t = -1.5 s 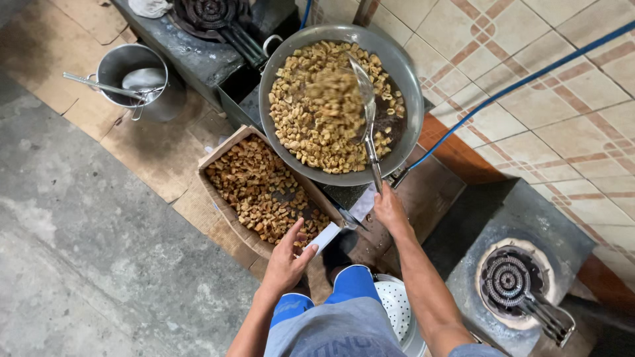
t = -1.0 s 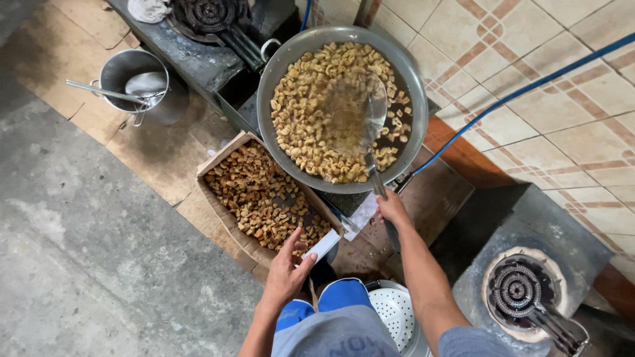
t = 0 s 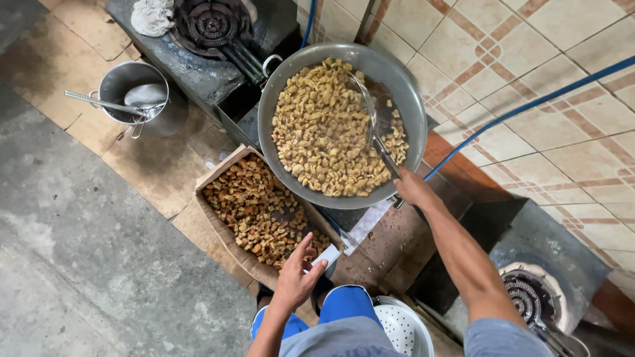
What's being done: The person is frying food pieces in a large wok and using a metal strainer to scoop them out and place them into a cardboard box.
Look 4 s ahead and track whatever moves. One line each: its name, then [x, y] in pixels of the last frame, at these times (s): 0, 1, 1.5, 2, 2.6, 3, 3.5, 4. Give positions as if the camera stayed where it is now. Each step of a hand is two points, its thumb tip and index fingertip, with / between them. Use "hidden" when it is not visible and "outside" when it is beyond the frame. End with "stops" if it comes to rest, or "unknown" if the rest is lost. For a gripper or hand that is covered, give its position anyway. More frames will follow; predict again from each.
long-handled metal wire strainer: [375, 137] [388, 157] [378, 199] [352, 166] [355, 187] [367, 193] [317, 179] [308, 148]
left hand: [325, 262]/[310, 233] [305, 266]/[296, 232] [282, 264]/[285, 233] [225, 224]/[236, 193] [216, 232]/[224, 201] [209, 220]/[221, 192] [177, 150]/[202, 132] [175, 136]/[202, 120]
right hand: [397, 180]/[401, 171] [391, 209]/[399, 200] [350, 228]/[357, 227] [326, 218]/[345, 212] [337, 224]/[345, 222] [325, 242]/[346, 238] [278, 189]/[291, 194] [263, 182]/[279, 183]

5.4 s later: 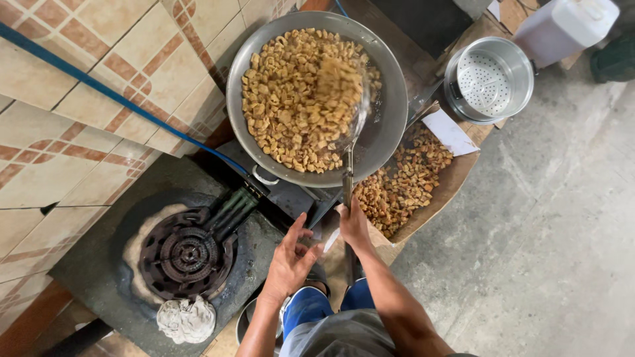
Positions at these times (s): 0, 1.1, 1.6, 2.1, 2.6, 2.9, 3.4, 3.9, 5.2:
long-handled metal wire strainer: [350, 147] [385, 144] [380, 154] [385, 147] [390, 107] [385, 98] [354, 100] [348, 124] [397, 87]
left hand: [320, 248]/[302, 214] [400, 208]/[391, 202] [417, 196]/[419, 201] [437, 175]/[432, 183] [460, 173]/[445, 167] [446, 177]/[429, 172] [424, 189]/[407, 183] [421, 185]/[403, 179] [442, 164]/[423, 159]
right hand: [346, 206]/[352, 194] [414, 197]/[414, 183] [418, 212]/[417, 206] [439, 193]/[432, 167] [433, 139]/[428, 126] [429, 120]/[422, 110] [400, 119]/[394, 109] [397, 134]/[388, 124] [462, 91]/[452, 78]

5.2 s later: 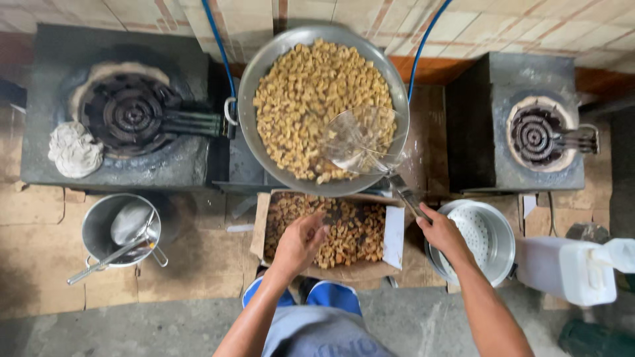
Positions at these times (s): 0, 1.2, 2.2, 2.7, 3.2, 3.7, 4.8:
long-handled metal wire strainer: [382, 169] [339, 131] [322, 144] [350, 166] [389, 173] [381, 148] [321, 119]
left hand: [326, 229]/[322, 215] [292, 222]/[289, 198] [295, 226]/[290, 200] [311, 230]/[302, 203] [339, 233]/[330, 205] [342, 212]/[337, 185] [280, 197]/[279, 170]
right hand: [419, 217]/[424, 203] [357, 174]/[362, 163] [350, 184]/[351, 171] [392, 207]/[386, 191] [416, 217]/[416, 201] [392, 188]/[399, 179] [338, 160]/[342, 152]

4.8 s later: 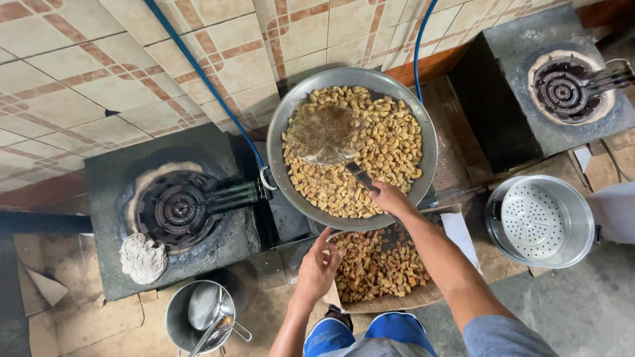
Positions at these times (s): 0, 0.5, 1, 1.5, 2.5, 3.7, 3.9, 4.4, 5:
long-handled metal wire strainer: [345, 161] [353, 175] [383, 187] [428, 177] [372, 157] [376, 194] [401, 200] [424, 190] [390, 151]
left hand: [339, 255]/[328, 229] [351, 265]/[338, 236] [376, 265]/[356, 237] [411, 268]/[389, 241] [372, 250]/[358, 223] [366, 262]/[349, 234] [381, 261]/[361, 235] [415, 265]/[393, 237] [377, 254]/[359, 227]
right hand: [375, 193]/[376, 182] [388, 208]/[387, 193] [436, 219]/[428, 202] [477, 210]/[472, 192] [400, 191]/[403, 180] [421, 221]/[417, 205] [449, 227]/[441, 209] [467, 225]/[465, 210] [419, 188]/[421, 179]

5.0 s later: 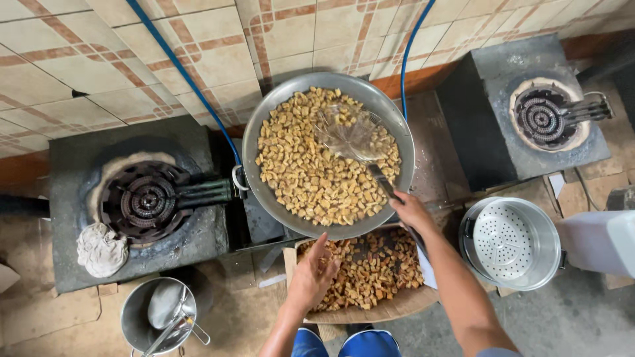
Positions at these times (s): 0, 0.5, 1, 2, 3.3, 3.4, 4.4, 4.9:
long-handled metal wire strainer: [366, 160] [328, 165] [329, 178] [374, 203] [357, 185] [357, 180] [395, 155] [370, 154]
left hand: [337, 261]/[323, 232] [310, 260]/[299, 231] [318, 266]/[307, 234] [375, 283]/[353, 254] [339, 303]/[320, 269] [338, 302]/[319, 268] [367, 299]/[342, 270] [390, 303]/[364, 274]
right hand: [389, 199]/[393, 190] [350, 204]/[355, 192] [361, 214]/[362, 203] [400, 234]/[403, 230] [369, 232]/[371, 231] [376, 235]/[378, 230] [425, 198]/[429, 185] [402, 190]/[402, 186]

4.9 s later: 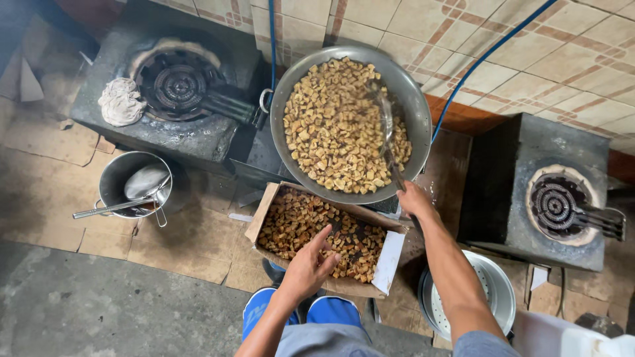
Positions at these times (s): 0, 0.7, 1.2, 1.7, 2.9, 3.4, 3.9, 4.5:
long-handled metal wire strainer: [387, 147] [380, 171] [400, 114] [374, 112] [390, 94] [385, 114] [406, 140] [383, 90]
left hand: [338, 258]/[328, 226] [350, 263]/[340, 231] [382, 259]/[360, 233] [374, 261]/[352, 235] [413, 255]/[405, 249] [431, 216]/[408, 201] [433, 217]/[409, 202] [461, 203]/[440, 197]
right hand: [398, 191]/[399, 190] [398, 215]/[397, 213] [428, 160]/[430, 148] [402, 147]/[405, 144] [440, 123]/[437, 112] [434, 126]/[427, 118] [466, 159]/[455, 153] [441, 94]/[432, 86]

